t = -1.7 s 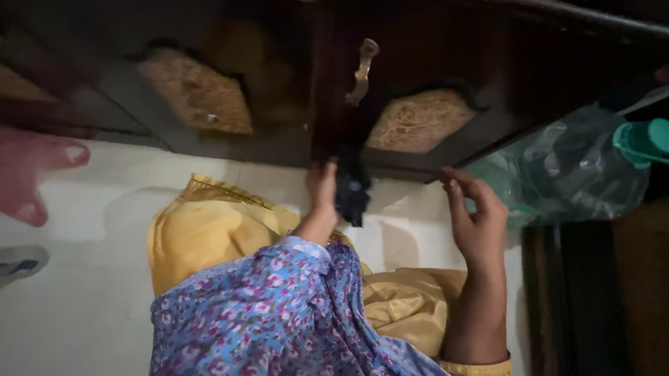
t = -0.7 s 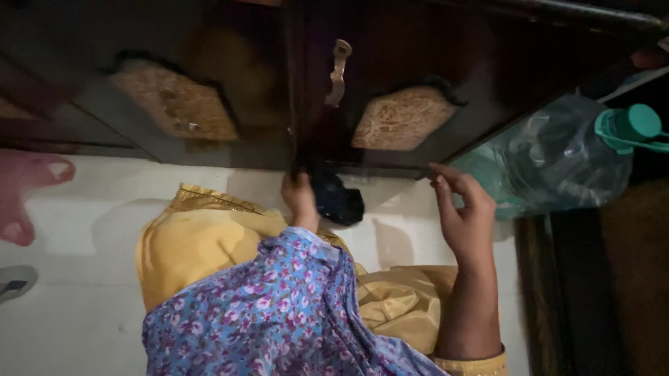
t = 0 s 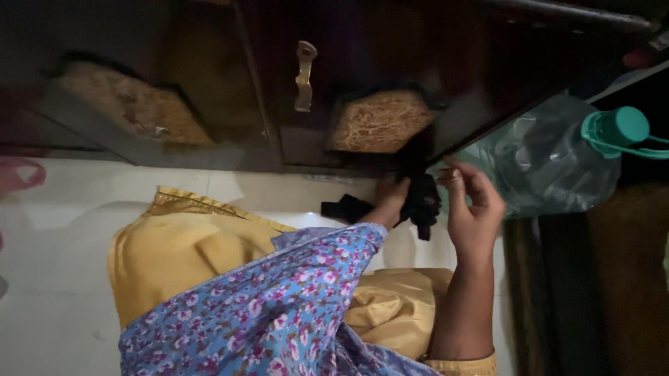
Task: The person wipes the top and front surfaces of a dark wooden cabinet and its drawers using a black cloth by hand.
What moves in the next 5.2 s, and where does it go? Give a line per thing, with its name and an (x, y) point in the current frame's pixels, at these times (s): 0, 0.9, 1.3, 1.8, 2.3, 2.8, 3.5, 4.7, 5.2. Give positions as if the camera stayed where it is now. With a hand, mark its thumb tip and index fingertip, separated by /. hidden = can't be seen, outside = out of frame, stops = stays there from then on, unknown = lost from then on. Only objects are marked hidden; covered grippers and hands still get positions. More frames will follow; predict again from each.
black cloth: (417, 198) (338, 193) (357, 189) (345, 163) (336, 180) (331, 185) (332, 185) (349, 188) (365, 172)
left hand: (407, 178)/(398, 176) (312, 167)/(313, 171) (336, 162)/(335, 170) (314, 133)/(318, 139) (315, 152)/(313, 159) (309, 157)/(306, 162) (312, 150)/(311, 158) (338, 153)/(334, 166) (348, 137)/(342, 142)
right hand: (452, 173)/(450, 162) (433, 179)/(427, 171) (433, 178)/(430, 166) (425, 183)/(421, 170) (424, 184)/(419, 171) (418, 186)/(415, 175) stops

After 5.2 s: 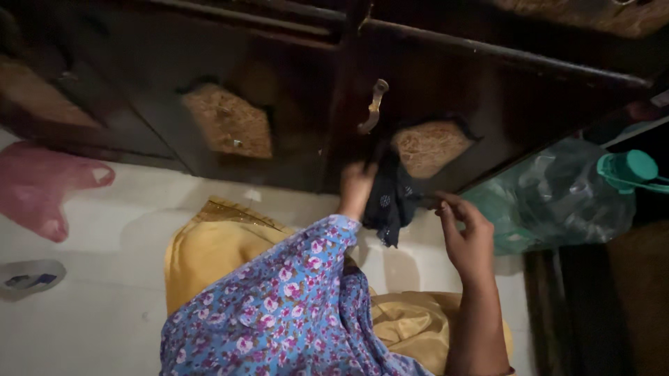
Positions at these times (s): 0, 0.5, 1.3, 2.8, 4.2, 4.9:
black cloth: (390, 196) (379, 199) (394, 177) (390, 202) (430, 131) (465, 167)
left hand: (375, 164)/(369, 169) (371, 166)/(365, 173) (380, 145)/(376, 149) (392, 159)/(380, 167) (431, 133)/(452, 106) (434, 191)/(461, 150)
right hand: (443, 206)/(440, 195) (439, 205)/(437, 195) (439, 208)/(440, 198) (438, 214)/(437, 202) (446, 214)/(443, 200) (426, 198)/(459, 171)

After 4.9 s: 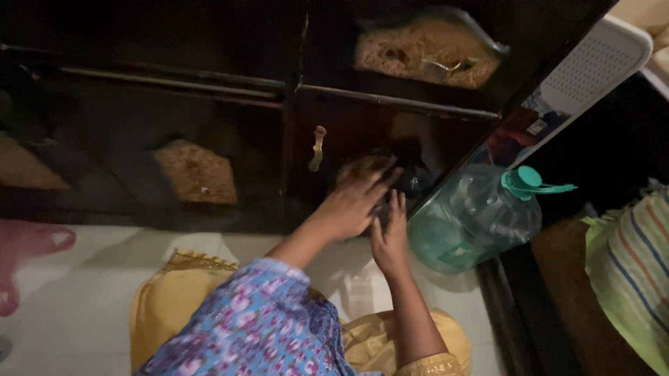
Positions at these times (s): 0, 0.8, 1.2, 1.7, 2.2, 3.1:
black cloth: (398, 186) (363, 169) (344, 149) (343, 162) (376, 154) (358, 163)
left hand: (376, 208)/(389, 172) (193, 238)/(197, 224) (183, 236)/(191, 225) stops
right hand: (375, 217)/(396, 190) (346, 183)/(360, 165) (329, 168)/(345, 149) (349, 159)/(365, 146) (386, 151)/(412, 145) (338, 174)/(361, 161)

